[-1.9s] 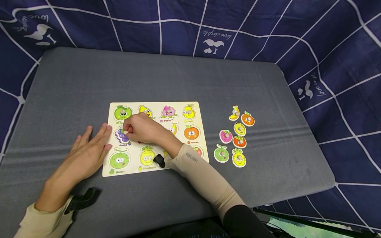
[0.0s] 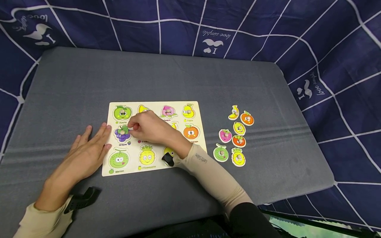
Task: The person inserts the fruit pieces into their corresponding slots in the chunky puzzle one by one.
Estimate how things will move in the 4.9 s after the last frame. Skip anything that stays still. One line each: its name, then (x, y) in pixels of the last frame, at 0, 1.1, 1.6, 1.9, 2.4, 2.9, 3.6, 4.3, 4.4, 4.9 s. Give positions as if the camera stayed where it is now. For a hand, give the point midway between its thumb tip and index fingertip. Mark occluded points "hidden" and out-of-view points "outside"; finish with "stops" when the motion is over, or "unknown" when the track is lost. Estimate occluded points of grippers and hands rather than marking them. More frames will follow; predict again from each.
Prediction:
right hand: (126, 131) (154, 130) (162, 129) (167, 129) (176, 130) (186, 129) (203, 130) (220, 135) (222, 135) (225, 137)

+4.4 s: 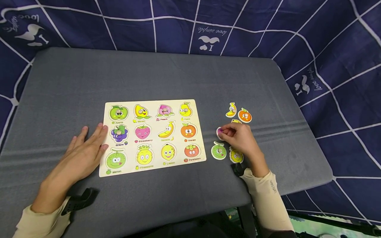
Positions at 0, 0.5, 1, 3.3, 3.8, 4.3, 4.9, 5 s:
pink strawberry puzzle piece: (220, 133) (222, 134) (222, 134) hidden hidden (174, 131) (166, 131) (164, 130)

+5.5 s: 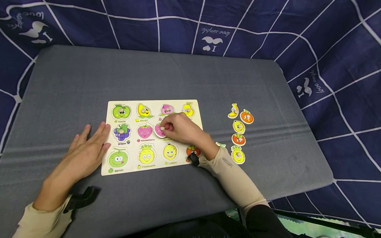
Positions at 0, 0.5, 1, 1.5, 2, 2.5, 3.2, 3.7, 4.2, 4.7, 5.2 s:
pink strawberry puzzle piece: (161, 130) (154, 131) (145, 132) stops
right hand: (159, 130) (153, 130) (145, 132) (141, 132) (143, 131) (143, 130) (157, 124) (168, 122) (180, 119) (193, 115) (204, 112)

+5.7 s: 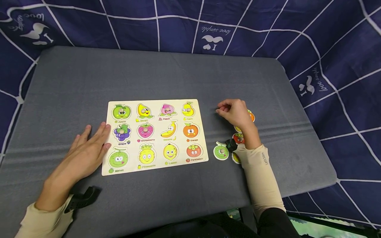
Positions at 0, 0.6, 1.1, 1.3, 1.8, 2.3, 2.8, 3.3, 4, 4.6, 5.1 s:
yellow banana puzzle piece: (233, 111) (233, 111) (233, 111) (233, 111) (233, 110) (234, 110) (231, 108) (226, 111) (220, 115) (215, 117) (209, 120)
right hand: (216, 109) (227, 109) (232, 109) (235, 109) (237, 111) (236, 111) (234, 109) (229, 111) (223, 115) (216, 117) (211, 119)

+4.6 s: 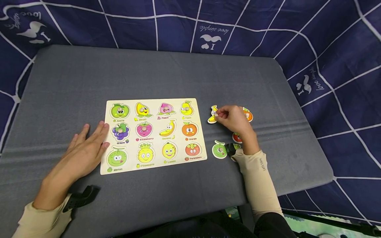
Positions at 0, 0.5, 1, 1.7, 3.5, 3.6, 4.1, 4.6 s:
yellow banana puzzle piece: (214, 115) (208, 117) (205, 118) (200, 120) (174, 129) (173, 129) (168, 130) (167, 130)
right hand: (215, 116) (209, 118) (206, 119) (201, 121) (174, 130) (173, 130) (169, 130) (168, 132)

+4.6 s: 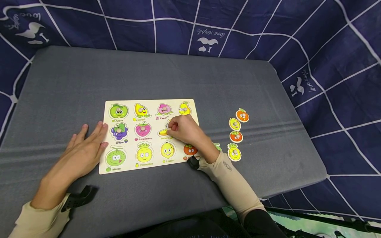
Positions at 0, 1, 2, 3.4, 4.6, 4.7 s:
right hand: (167, 131) (176, 127) (194, 124) (221, 119) (239, 114) (239, 114)

